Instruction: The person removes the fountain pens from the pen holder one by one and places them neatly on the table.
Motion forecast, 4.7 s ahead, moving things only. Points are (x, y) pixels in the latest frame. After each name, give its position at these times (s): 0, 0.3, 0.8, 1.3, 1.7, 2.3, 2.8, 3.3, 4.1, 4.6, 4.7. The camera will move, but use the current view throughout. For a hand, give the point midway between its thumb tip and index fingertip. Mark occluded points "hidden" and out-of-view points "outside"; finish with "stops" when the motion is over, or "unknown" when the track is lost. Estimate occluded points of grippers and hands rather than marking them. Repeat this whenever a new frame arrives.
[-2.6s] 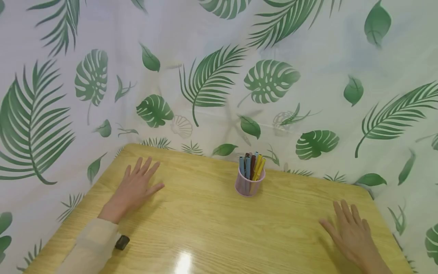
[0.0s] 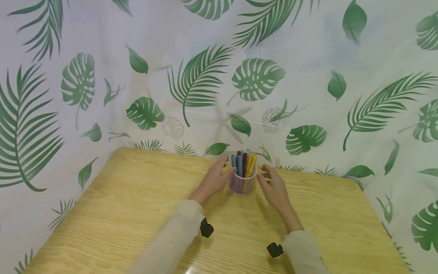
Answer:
pink pen holder: (242, 180) (243, 181) (242, 181) (240, 183) (235, 186) (226, 193) (219, 198) (213, 202) (202, 212) (195, 216) (193, 217)
yellow fountain pen: (250, 170) (250, 170) (251, 170) (248, 171) (244, 174) (235, 181) (228, 186) (222, 190) (210, 198) (205, 202) (203, 203)
yellow fountain pen: (248, 167) (248, 167) (248, 167) (246, 168) (242, 171) (233, 177) (226, 181) (220, 186) (209, 194) (203, 197) (201, 199)
left hand: (237, 159) (240, 161) (242, 162) (239, 163) (235, 166) (227, 172) (220, 176) (214, 179) (202, 187) (195, 190) (194, 191)
right hand: (263, 166) (260, 165) (257, 166) (254, 168) (250, 170) (241, 176) (235, 181) (228, 185) (218, 193) (213, 197) (211, 198)

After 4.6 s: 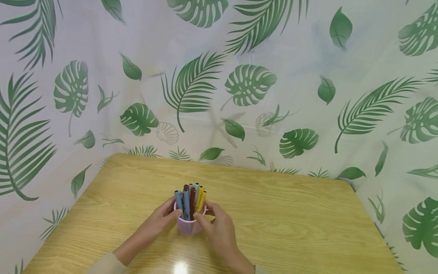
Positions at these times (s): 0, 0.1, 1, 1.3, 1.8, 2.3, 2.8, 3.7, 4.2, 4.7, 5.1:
yellow fountain pen: (200, 206) (198, 208) (195, 211) (194, 212) (194, 210) (198, 207) (199, 206) (223, 195) (244, 198) (242, 205) (233, 214)
yellow fountain pen: (198, 202) (196, 204) (193, 207) stops
right hand: (208, 201) (206, 202) (203, 201) (204, 197) (204, 196) (211, 190) (218, 188) (240, 184) (254, 182) (251, 187) (243, 192)

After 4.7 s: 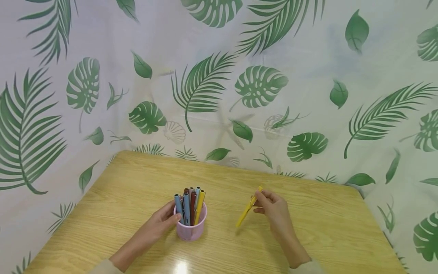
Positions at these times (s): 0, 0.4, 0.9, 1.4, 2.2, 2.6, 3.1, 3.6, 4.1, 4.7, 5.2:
yellow fountain pen: (248, 208) (239, 216) (230, 222) (225, 226) (221, 231) stops
right hand: (258, 189) (249, 194) (240, 198) (235, 202) (232, 206) (231, 206) (231, 206) (230, 204) (224, 197) (215, 191) (210, 191)

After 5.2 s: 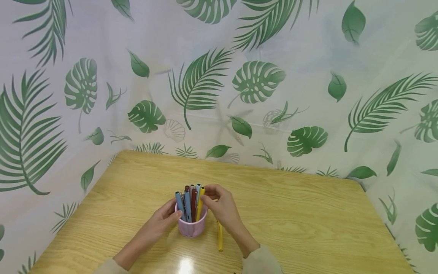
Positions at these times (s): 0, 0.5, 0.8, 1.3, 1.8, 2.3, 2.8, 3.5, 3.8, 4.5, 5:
yellow fountain pen: (200, 205) (198, 206) (199, 206) (205, 200) (214, 198) (238, 193) (253, 191) (263, 194) (264, 196) (260, 201) (254, 205)
right hand: (210, 188) (207, 189) (208, 190) (218, 183) (231, 184) (252, 179) (265, 174) (274, 177) (273, 179) (269, 183) (263, 187)

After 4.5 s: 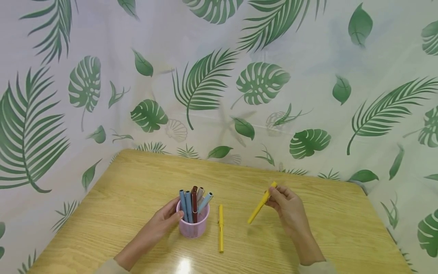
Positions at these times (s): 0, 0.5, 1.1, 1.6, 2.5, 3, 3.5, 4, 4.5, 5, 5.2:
yellow fountain pen: (262, 203) (256, 207) (249, 212) (242, 218) (234, 224) (230, 227) (227, 229) (225, 230) stops
right hand: (272, 185) (266, 188) (258, 192) (250, 197) (243, 201) (239, 202) (237, 203) (237, 205) (236, 205) (227, 198) (223, 196)

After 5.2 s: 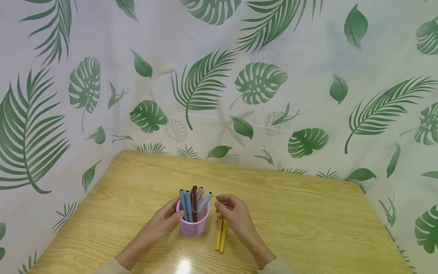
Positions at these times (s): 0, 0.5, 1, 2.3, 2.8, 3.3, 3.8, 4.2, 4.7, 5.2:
light blue fountain pen: (202, 205) (202, 205) (202, 205) (203, 207) (208, 204) (216, 202) (232, 197) (264, 199) (274, 199) (273, 203)
right hand: (223, 195) (216, 193) (213, 193) (215, 198) (222, 195) (233, 194) (249, 189) (270, 183) (279, 182) (278, 184)

